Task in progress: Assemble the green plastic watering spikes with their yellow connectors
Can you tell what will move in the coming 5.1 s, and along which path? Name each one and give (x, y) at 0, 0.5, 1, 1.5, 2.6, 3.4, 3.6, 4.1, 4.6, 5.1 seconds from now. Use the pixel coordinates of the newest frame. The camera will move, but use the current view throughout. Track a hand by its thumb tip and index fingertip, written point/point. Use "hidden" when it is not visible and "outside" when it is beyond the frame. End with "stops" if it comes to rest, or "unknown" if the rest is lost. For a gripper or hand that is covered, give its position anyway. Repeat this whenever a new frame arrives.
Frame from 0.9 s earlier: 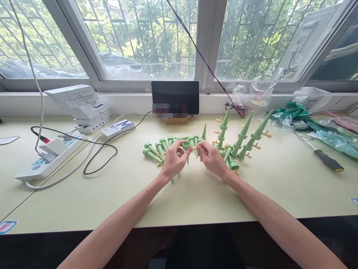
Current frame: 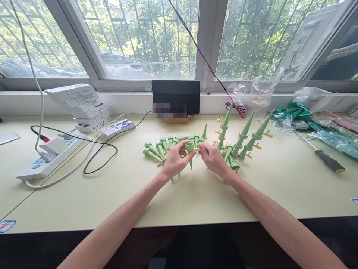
left hand: (197, 152)/(194, 143) (197, 152)/(193, 143) (198, 154)/(195, 144) (198, 153)/(195, 147) (198, 154)/(194, 150) (198, 154)/(194, 149) (198, 154)/(195, 150) (199, 156)/(195, 147) stops
right hand: (199, 145)/(203, 155) (197, 147)/(197, 152) (198, 146)/(203, 156) (197, 148)/(198, 154) (196, 149)/(197, 155) (196, 149)/(198, 155) (196, 150)/(197, 155) (197, 148)/(203, 158) (196, 149)/(197, 155) (197, 149)/(203, 158)

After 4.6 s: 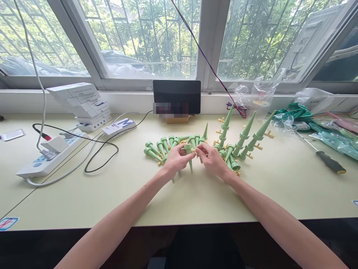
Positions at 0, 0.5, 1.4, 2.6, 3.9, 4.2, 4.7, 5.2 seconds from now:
green watering spike: (189, 154) (190, 155) (191, 155) (192, 155) (203, 147) (212, 134) hidden hidden
yellow connector: (195, 152) (196, 152) (197, 152) (197, 150) (203, 141) (211, 127) (207, 135) (207, 135)
left hand: (199, 154)/(195, 149) (200, 155)/(196, 147) (199, 156)/(196, 146) (196, 149)/(195, 147) (191, 142)/(191, 149) (199, 156)/(195, 164) (199, 160)/(194, 168) (199, 159)/(196, 167)
right hand: (196, 149)/(198, 155) (198, 149)/(204, 158) (198, 147)/(203, 158) (200, 144)/(202, 155) (204, 142)/(204, 149) (213, 127)/(212, 133) (209, 135)/(208, 140) (210, 136)/(208, 141)

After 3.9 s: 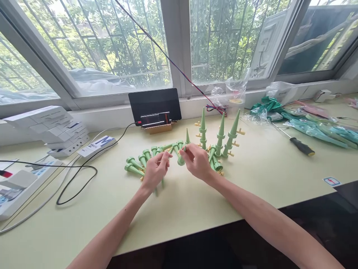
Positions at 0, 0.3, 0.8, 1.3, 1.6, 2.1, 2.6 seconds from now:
green watering spike: (182, 156) (187, 141) hidden hidden hidden hidden hidden
yellow connector: (181, 150) (186, 135) (186, 142) (188, 142) hidden hidden hidden
left hand: (170, 153)/(173, 160) (181, 165)/(179, 173) (182, 169)/(179, 178) (182, 168)/(181, 176) (171, 154)/(171, 155) (188, 138)/(186, 135) (191, 142)/(188, 145)
right hand: (182, 151)/(184, 157) (187, 135)/(188, 140) (188, 142)/(189, 147) (190, 143)/(189, 147) (184, 150)/(183, 154) (177, 159)/(181, 166) (177, 159)/(182, 168)

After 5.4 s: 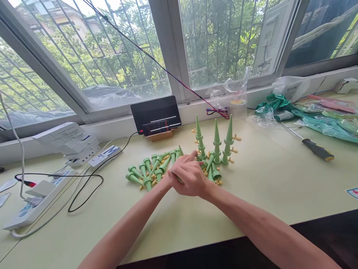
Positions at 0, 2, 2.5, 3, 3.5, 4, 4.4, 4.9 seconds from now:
green watering spike: hidden hidden hidden hidden (188, 153) (188, 152) (191, 156) (193, 157)
green watering spike: hidden hidden hidden hidden (182, 175) (175, 181) (169, 186) (160, 194)
right hand: (171, 172)/(177, 182) (176, 164)/(180, 173) (175, 164)/(179, 171) (188, 146)/(190, 153) (190, 144)/(191, 150) (190, 145)/(191, 151) (191, 147)/(194, 155) (194, 148)/(193, 151)

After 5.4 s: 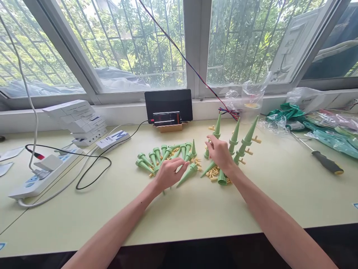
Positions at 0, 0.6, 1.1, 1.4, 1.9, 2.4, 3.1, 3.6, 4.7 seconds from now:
green watering spike: (189, 173) (189, 173) (189, 173) (189, 173) (189, 173) (189, 173) (189, 173) (189, 173) (192, 166)
left hand: (187, 164)/(184, 171) (181, 160)/(182, 162) (178, 166)/(179, 168) (177, 168)/(176, 172) (181, 163)/(178, 168) (183, 161)/(181, 163) (181, 158)/(182, 156) (181, 158)/(178, 154) (194, 172)/(193, 159)
right hand: (207, 143)/(204, 139) (202, 145)/(200, 149) (182, 174)/(185, 181) (183, 171)/(188, 178) (185, 163)/(181, 161) (188, 158)/(184, 148) (182, 163)/(178, 152) (181, 165)/(177, 151) (200, 161)/(196, 160)

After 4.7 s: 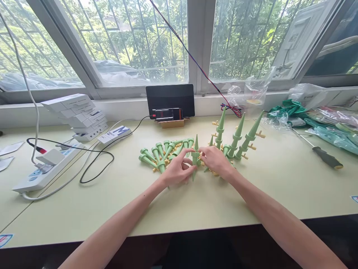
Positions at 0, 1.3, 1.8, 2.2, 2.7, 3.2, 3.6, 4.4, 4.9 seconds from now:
green watering spike: (195, 161) (184, 156) (186, 156) (186, 156) (185, 156) (187, 157) (186, 157) stops
left hand: (198, 166)/(196, 154) (192, 158)/(185, 147) (192, 160)/(187, 148) (192, 160)/(188, 149) (191, 157)/(186, 148) (193, 157)/(188, 149) (193, 156)/(187, 150) (190, 155)/(187, 147) (190, 156)/(189, 149)
right hand: (202, 156)/(198, 155) (195, 154)/(191, 151) (193, 155)/(191, 152) (193, 156)/(191, 153) (193, 153)/(196, 152) (191, 151)/(197, 154) (190, 151)/(198, 155) (192, 154)/(195, 157) (192, 155)/(196, 158)

